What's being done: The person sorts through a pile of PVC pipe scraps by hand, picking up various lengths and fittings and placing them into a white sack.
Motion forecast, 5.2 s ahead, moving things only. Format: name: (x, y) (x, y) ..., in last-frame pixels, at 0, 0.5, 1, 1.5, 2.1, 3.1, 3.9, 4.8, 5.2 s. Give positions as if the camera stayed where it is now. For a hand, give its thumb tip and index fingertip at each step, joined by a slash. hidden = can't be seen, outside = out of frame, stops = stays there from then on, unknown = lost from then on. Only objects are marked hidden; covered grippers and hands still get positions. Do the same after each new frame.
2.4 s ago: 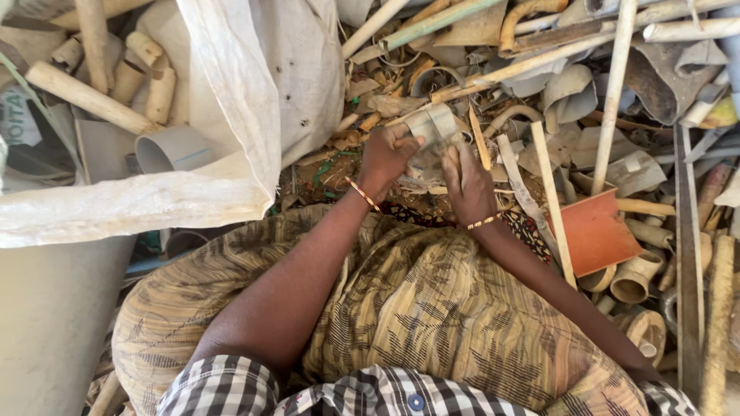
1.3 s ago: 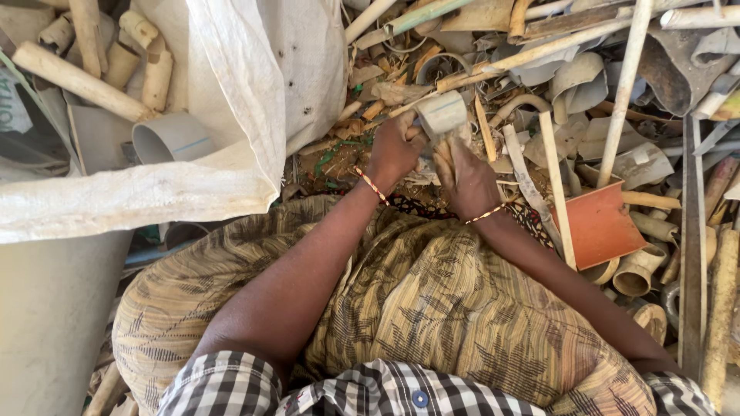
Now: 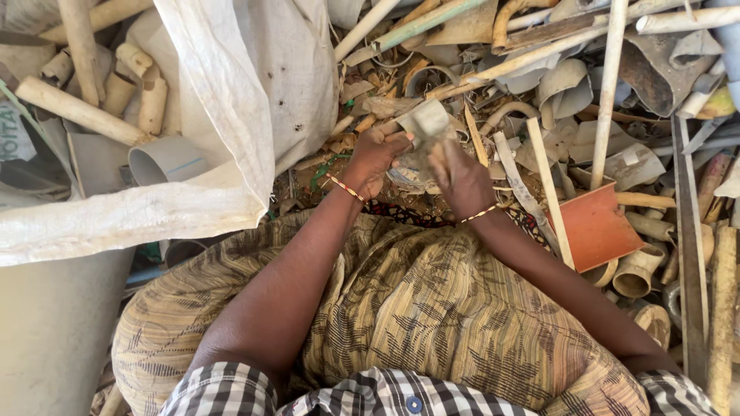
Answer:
short grey pipe coupling: (423, 121) (425, 120) (425, 121) (423, 121) (426, 121) (435, 131) hidden hidden hidden
large white woven sack: (179, 129) (179, 129) (179, 129) (179, 129) (179, 129) (179, 129) (197, 85) (137, 90) (75, 112)
small wooden-handled knife: (437, 154) (442, 148) (437, 147) (446, 146) (433, 148) (536, 124) hidden hidden hidden
left hand: (412, 138)/(412, 127) (416, 139)/(413, 125) (419, 145)/(413, 132) (416, 143)/(412, 140) (420, 144)/(413, 142) (414, 161)/(419, 154) (7, 42)/outside outside outside
right hand: (443, 153)/(450, 132) (446, 146)/(454, 146) (442, 149)/(446, 129) (443, 147)/(448, 150) (446, 151)/(450, 149) (530, 143)/(537, 134) (708, 210)/(739, 206) outside outside

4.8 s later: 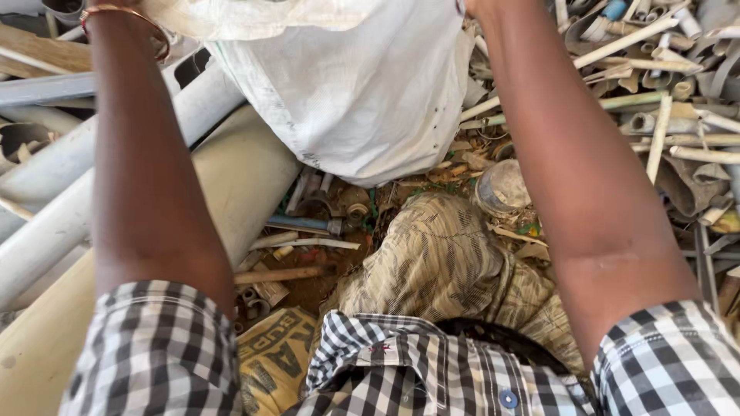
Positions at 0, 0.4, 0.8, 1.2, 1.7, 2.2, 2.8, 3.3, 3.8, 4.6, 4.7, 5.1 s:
large white woven sack: (347, 81) (325, 76) (366, 67) (438, 94) stops
small wooden-handled knife: hidden hidden (702, 180) hidden hidden hidden hidden hidden hidden hidden hidden (711, 247)
bent white pipe: (564, 184) (564, 184) (564, 184) (564, 184) (564, 184) (564, 178) (588, 182) (675, 234) (733, 229) (665, 185) (651, 175) (660, 191)
left hand: (193, 18)/(186, 6) (215, 10)/(211, 3) (500, 97)/(506, 96) (522, 191)/(548, 158) (500, 211)/(532, 170) (499, 214)/(530, 176) (540, 144)/(542, 131) (570, 188)/(572, 179) (661, 244)/(652, 236) (610, 161)/(622, 148) (610, 152)/(618, 140) (632, 163)/(626, 162)
right hand: (494, 65)/(501, 73) (611, 81)/(612, 87) (659, 186)/(679, 196) (546, 204)/(548, 203) (537, 237)/(550, 227) (535, 195)/(530, 191) (592, 201)/(595, 190) (676, 260)/(697, 253) (701, 241)/(697, 235) (710, 283)/(732, 292) (725, 312)/outside (696, 242)/(686, 241)

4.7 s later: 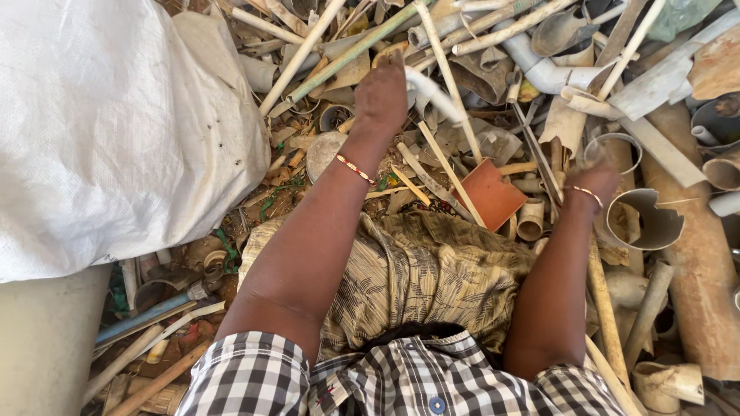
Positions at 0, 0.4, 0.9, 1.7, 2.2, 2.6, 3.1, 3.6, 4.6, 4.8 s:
small wooden-handled knife: hidden (526, 124) (536, 114) (489, 88) (480, 99) (450, 137) (376, 171) (364, 165) (348, 180) (358, 184)
bent white pipe: (430, 90) (447, 101) (451, 111) (415, 81) (412, 113) (374, 120) (320, 170) (329, 168) (332, 160) (328, 161)
left hand: (394, 78)/(395, 60) (418, 79)/(417, 79) (438, 108)/(432, 113) (433, 83)/(421, 69) (401, 107)/(382, 99) (371, 147)/(353, 135) (330, 188)/(328, 192) (346, 190)/(332, 194) stops
right hand: (574, 167)/(604, 152) (511, 127)/(507, 128) (514, 111)/(506, 118) (461, 100)/(458, 100) (455, 111)/(451, 101) (442, 130)/(444, 128) (366, 177)/(364, 164) (357, 180)/(359, 166) (356, 185)/(353, 179) (362, 185)/(359, 169)

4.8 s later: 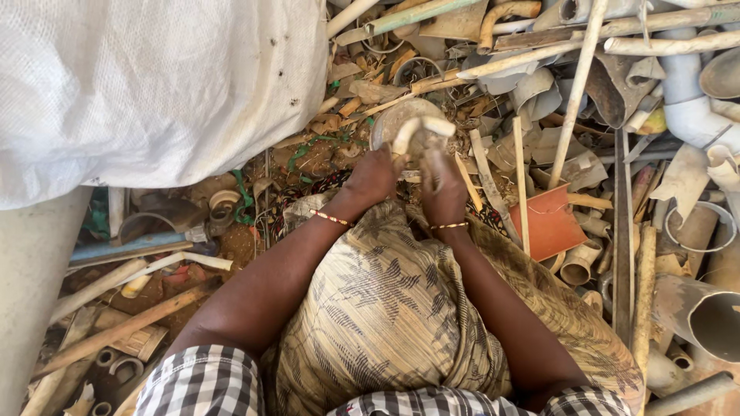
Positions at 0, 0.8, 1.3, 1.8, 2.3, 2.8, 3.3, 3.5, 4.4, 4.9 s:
small wooden-handled knife: (429, 159) (403, 145) (440, 156) (429, 161) (409, 164) (430, 146) (426, 150) (429, 152) (430, 160) (430, 168)
bent white pipe: (416, 124) (412, 119) (436, 123) (433, 123) (434, 120) (441, 117) (436, 120) (436, 120) (438, 123) (439, 127)
left hand: (407, 154)/(386, 149) (402, 153)/(380, 148) (405, 159)/(392, 149) (403, 164)/(387, 155) (402, 163)/(392, 150) (413, 160)/(409, 163) (400, 162)/(384, 173) (401, 162)/(385, 176) (402, 157)/(393, 161) (398, 156)/(383, 145)
right hand: (433, 162)/(438, 142) (421, 157)/(419, 145) (433, 156)/(430, 146) (424, 168)/(421, 150) (427, 168)/(420, 161) (435, 166)/(435, 143) (431, 168)/(422, 169) (430, 170)/(425, 161) (430, 166)/(430, 149) (434, 167)/(432, 159)

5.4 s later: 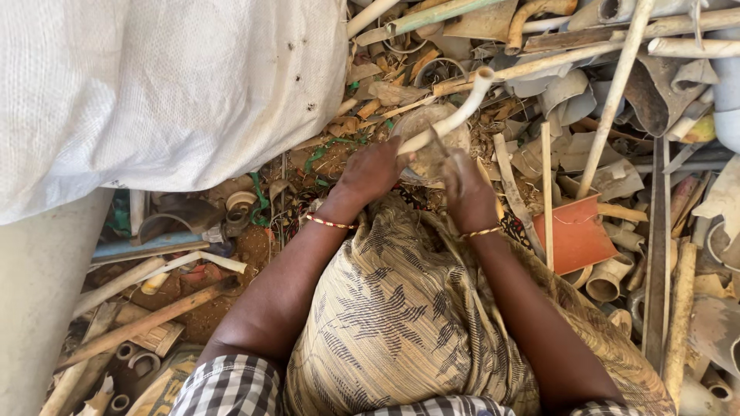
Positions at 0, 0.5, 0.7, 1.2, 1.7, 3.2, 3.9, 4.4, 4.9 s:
small wooden-handled knife: (443, 148) (452, 165) (474, 155) (460, 161) (451, 150) (502, 146) (440, 160) stops
bent white pipe: (453, 121) (455, 120) (436, 135) (438, 149) (440, 146) (402, 109) (409, 122) (404, 117) (404, 118)
left hand: (412, 156)/(395, 149) (411, 159)/(397, 141) (401, 166)/(388, 166) (405, 152)/(404, 143) (400, 153)/(396, 148) (404, 117)/(420, 134) (401, 119)/(409, 154) (394, 110)/(401, 149) (394, 109)/(404, 144)
right hand: (441, 170)/(441, 162) (454, 168)/(447, 164) (470, 161)/(469, 146) (458, 165)/(454, 156) (456, 170)/(452, 160) (499, 145)/(495, 139) (426, 168)/(435, 142) (479, 161)/(498, 145) (527, 207)/(538, 196)

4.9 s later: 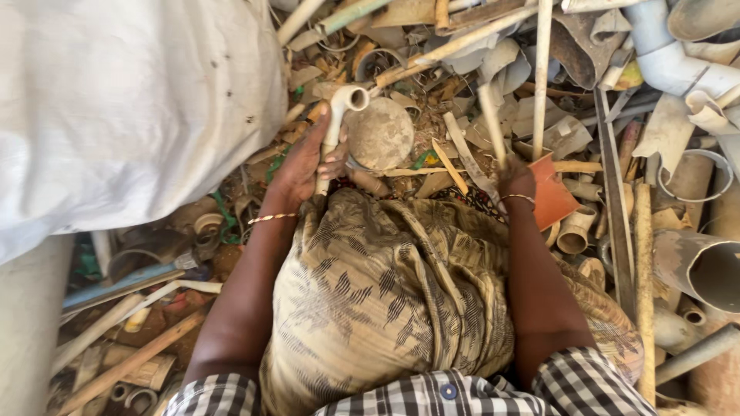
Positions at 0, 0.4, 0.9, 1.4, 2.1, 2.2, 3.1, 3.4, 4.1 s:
bent white pipe: (336, 112) (327, 104) (375, 85) (486, 114) (472, 30) (471, 11) (455, 36) (449, 12) outside
thin pointed yellowish stick: (450, 165) (456, 153) (562, 177) outside (604, 150) (571, 126) (546, 145) (579, 138) (529, 92)
left hand: (324, 106)/(344, 138) (315, 104)/(341, 134) (355, 101)/(361, 99) (454, 129)/(444, 123) (473, 43)/(432, 6) (460, 35)/(423, 5) (452, 54)/(419, 26) (422, 18)/outside (411, 1)/outside
right hand: (498, 170)/(507, 157) (471, 172)/(477, 164) (545, 176)/(556, 145) (650, 299)/(648, 274) (512, 129)/(506, 120) (510, 114)/(512, 102) (500, 118)/(495, 121) (525, 109)/(521, 99) (495, 107)/(489, 106)

